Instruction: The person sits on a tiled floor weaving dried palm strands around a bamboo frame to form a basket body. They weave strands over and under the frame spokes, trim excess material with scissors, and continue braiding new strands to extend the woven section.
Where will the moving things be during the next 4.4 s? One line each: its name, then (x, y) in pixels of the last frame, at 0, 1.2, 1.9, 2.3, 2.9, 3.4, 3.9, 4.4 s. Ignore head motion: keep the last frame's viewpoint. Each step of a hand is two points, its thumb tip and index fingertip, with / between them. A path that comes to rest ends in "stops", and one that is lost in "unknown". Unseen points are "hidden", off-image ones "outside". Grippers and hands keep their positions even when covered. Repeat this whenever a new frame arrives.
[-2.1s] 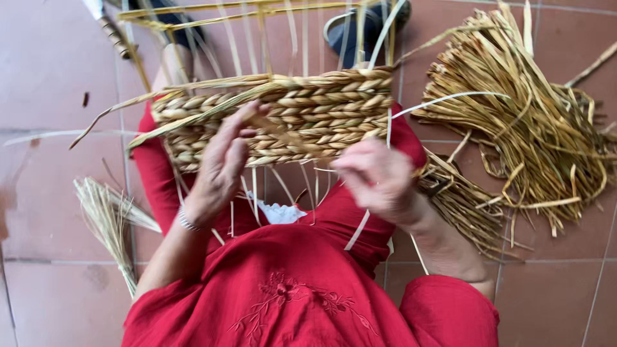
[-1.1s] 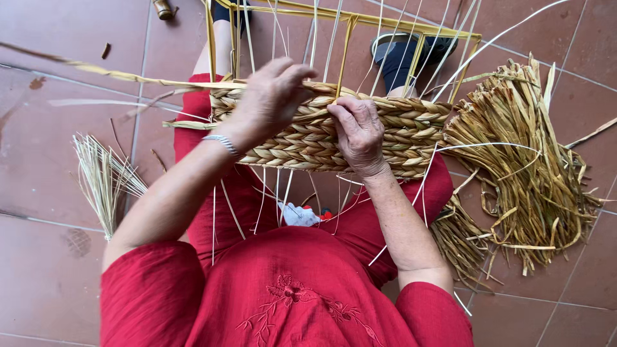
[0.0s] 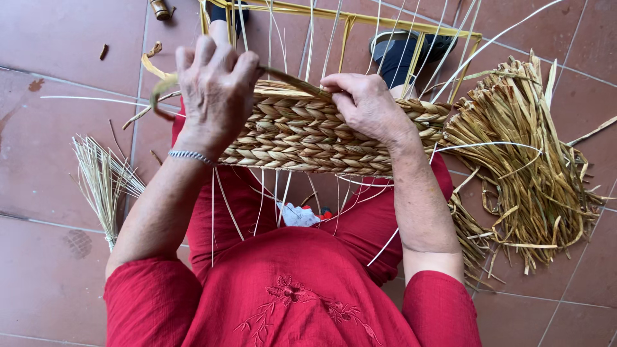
long tan palm strand: (162, 73) (204, 120) (280, 108) (291, 106) (283, 108) (276, 70) (240, 37) (217, 56)
greenish dried palm strand: (262, 70) (223, 74) (189, 106) (198, 102) (204, 101) (170, 98) (206, 89) (205, 107)
left hand: (263, 71)/(252, 69) (289, 94)/(297, 79) (270, 107)/(259, 93) (289, 126)/(277, 105) (262, 126)/(263, 113) (266, 69)/(252, 54) (313, 52)/(311, 43) (290, 104)/(294, 85)
right hand: (332, 95)/(322, 83) (323, 86)/(320, 85) (324, 79)/(337, 57) (319, 80)/(311, 73) (319, 86)/(310, 78) (314, 90)/(315, 80) (321, 85)/(321, 73) (308, 82)/(307, 79)

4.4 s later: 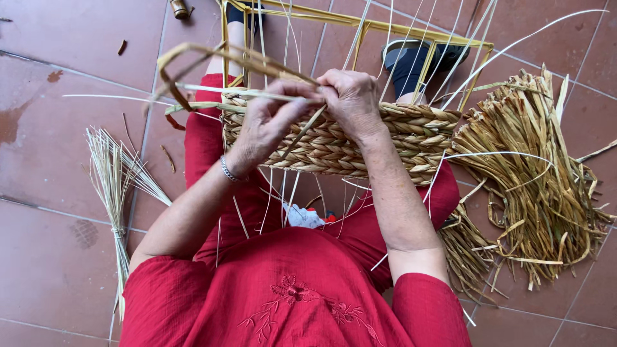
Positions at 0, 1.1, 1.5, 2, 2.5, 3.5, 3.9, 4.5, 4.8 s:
long tan palm strand: (231, 56) (255, 92) (229, 83) (156, 87) (238, 84) (205, 151) (256, 132) (245, 134) (241, 135)
greenish dried palm strand: (217, 105) (257, 113) (243, 110) (252, 110) (241, 96) (236, 21) (170, 63) (212, 87) (199, 80)
left hand: (300, 106)/(306, 87) (216, 103)/(223, 92) (156, 74)/(157, 77) (229, 121)/(228, 84) (205, 104)/(191, 102) (283, 84)/(296, 92) (264, 91)/(257, 68) (172, 84)/(150, 83) (200, 100)/(192, 92)
right hand: (319, 85)/(319, 82) (325, 34)/(322, 36) (326, 77)/(327, 76) (321, 76)/(315, 68) (313, 101)/(312, 90) (316, 82)/(316, 69) (308, 90)/(308, 89) (310, 80)/(331, 41) (308, 76)/(300, 75)

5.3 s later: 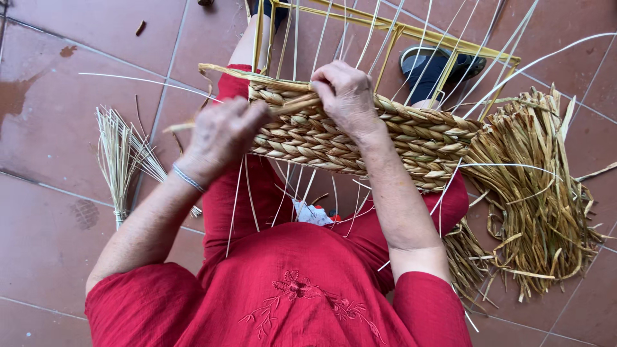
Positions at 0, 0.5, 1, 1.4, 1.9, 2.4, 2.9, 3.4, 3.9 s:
long tan palm strand: (272, 111) (248, 1) (252, 20) (218, 65) (289, 93) (251, 81) (264, 86) (210, 72) (202, 87)
greenish dried palm strand: (246, 75) (231, 67) (227, 67) (216, 82) (217, 84) (249, 101) (259, 93) (236, 21) (238, 35)
left hand: (262, 119)/(262, 113) (298, 82)/(301, 71) (295, 29)/(298, 38) (292, 81)/(288, 40) (274, 103)/(276, 94) (209, 67)/(193, 50) (253, 95)/(245, 88) (289, 89)/(294, 76) (267, 50)/(277, 61)
right hand: (315, 79)/(314, 73) (326, 79)/(325, 74) (327, 76)/(326, 69) (315, 89)/(312, 79) (317, 72)/(321, 78) (313, 73)/(327, 49) (322, 112)/(308, 84) (309, 80)/(312, 71) (310, 72)/(310, 66)

